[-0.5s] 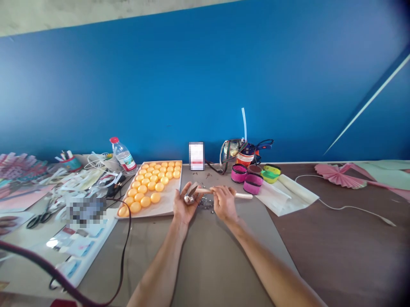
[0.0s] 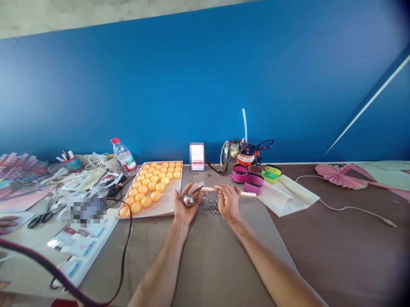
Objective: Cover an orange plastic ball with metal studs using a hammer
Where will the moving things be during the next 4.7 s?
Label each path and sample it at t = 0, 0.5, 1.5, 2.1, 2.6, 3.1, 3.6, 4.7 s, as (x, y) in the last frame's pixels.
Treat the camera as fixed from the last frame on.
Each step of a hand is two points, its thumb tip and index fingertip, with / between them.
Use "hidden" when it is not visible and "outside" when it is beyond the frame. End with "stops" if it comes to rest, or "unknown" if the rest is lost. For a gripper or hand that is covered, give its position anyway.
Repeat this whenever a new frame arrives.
ball covered with metal studs: (188, 200) (187, 202) (191, 197) (192, 191) (192, 193) (190, 193) (189, 191) (198, 197)
hammer with wooden handle: (225, 192) (221, 194) (238, 188) (244, 193) (245, 194) stops
left hand: (177, 188)/(190, 185) (176, 189)/(189, 185) (180, 188)/(191, 188) (188, 187)/(194, 188) (191, 189)/(192, 187) (195, 189)/(192, 187) (192, 189)/(192, 187) (204, 197)/(201, 193)
right hand: (220, 192)/(214, 189) (217, 193)/(211, 191) (231, 186)/(228, 182) (235, 187)/(232, 184) (233, 190)/(230, 186) (235, 189)/(231, 187) (225, 188)/(223, 188) (219, 191)/(220, 191)

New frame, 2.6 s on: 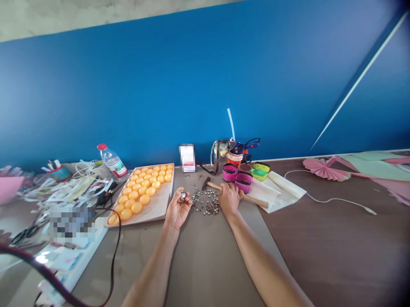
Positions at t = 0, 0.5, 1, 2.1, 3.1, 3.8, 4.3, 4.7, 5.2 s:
ball covered with metal studs: (182, 196) (179, 196) (179, 195) (189, 199) (190, 200) (171, 194) (163, 188) (160, 185) (163, 188)
left hand: (181, 193)/(182, 190) (184, 192)/(182, 190) (181, 192)/(181, 191) (195, 199)/(192, 195) (195, 199)/(193, 196) (175, 191)/(174, 189) (163, 185)/(166, 184) (158, 181)/(164, 180) (164, 183)/(166, 182)
right hand: (224, 190)/(221, 187) (226, 188)/(222, 187) (216, 189)/(214, 189) (210, 192)/(211, 191) (208, 193)/(208, 192) (210, 191)/(207, 194) (199, 197)/(197, 192) (160, 223)/(158, 209) (170, 212)/(174, 198)

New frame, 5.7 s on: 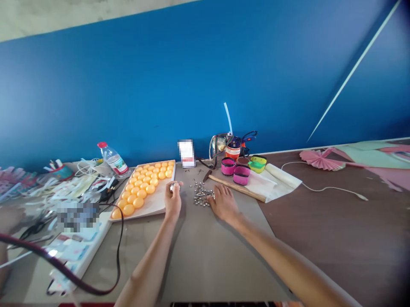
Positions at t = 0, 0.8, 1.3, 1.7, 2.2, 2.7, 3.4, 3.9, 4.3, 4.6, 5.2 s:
ball covered with metal studs: (174, 188) (195, 182) (198, 187) (197, 190) (190, 191) (180, 191) (163, 191) (185, 191) (189, 193) stops
left hand: (176, 184)/(178, 184) (201, 182)/(199, 181) (203, 187)/(203, 185) (201, 191)/(201, 191) (195, 189)/(195, 189) unknown
right hand: (208, 197)/(211, 187) (225, 205)/(228, 193) (202, 200)/(204, 184) (200, 206)/(199, 189) (203, 198)/(204, 187) (215, 181)/(210, 177) (217, 182)/(212, 183) (216, 182)/(210, 184) (215, 182)/(211, 185) (208, 191)/(205, 186) (212, 194)/(209, 191)

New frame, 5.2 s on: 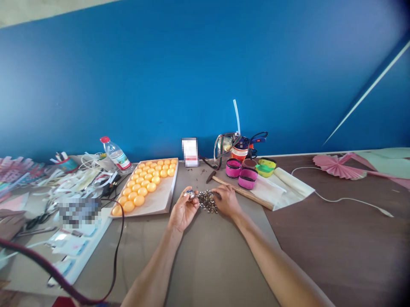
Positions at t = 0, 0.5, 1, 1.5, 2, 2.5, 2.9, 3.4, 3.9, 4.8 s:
right hand: (215, 196)/(212, 193) (214, 196)/(212, 198) (212, 198)/(209, 196) (215, 193)/(212, 194) (215, 194)/(213, 197) (212, 197)/(210, 200) (211, 199)/(209, 200) (212, 193)/(210, 198) (214, 191)/(211, 195) (206, 197)/(206, 198)

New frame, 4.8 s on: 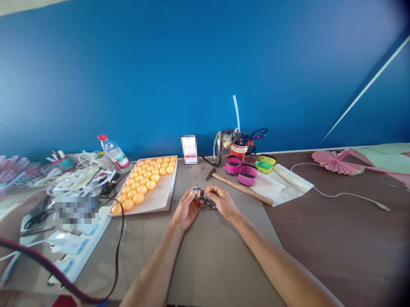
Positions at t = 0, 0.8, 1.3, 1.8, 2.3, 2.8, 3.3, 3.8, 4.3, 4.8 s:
left hand: (194, 193)/(197, 189) (198, 195)/(199, 192) (200, 197)/(200, 192) (194, 192)/(198, 190) (196, 193)/(200, 191) (196, 193)/(199, 191) (197, 193)/(201, 191) (201, 195)/(201, 191) stops

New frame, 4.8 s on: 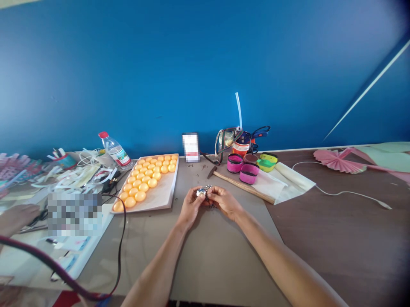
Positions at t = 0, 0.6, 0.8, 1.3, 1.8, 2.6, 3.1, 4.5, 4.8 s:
left hand: (204, 195)/(203, 189) (202, 194)/(202, 188) (197, 190)/(200, 186) (194, 189)/(198, 182) (198, 193)/(199, 185) (195, 192)/(197, 182) (195, 190)/(198, 183) (198, 190)/(199, 184) (199, 191)/(200, 184)
right hand: (207, 195)/(210, 196) (209, 190)/(212, 191) (222, 181)/(222, 184) (218, 186)/(218, 188) (219, 187)/(218, 188) (215, 191)/(212, 187) (213, 192)/(211, 194) (212, 189)/(209, 186) (211, 190)/(210, 189)

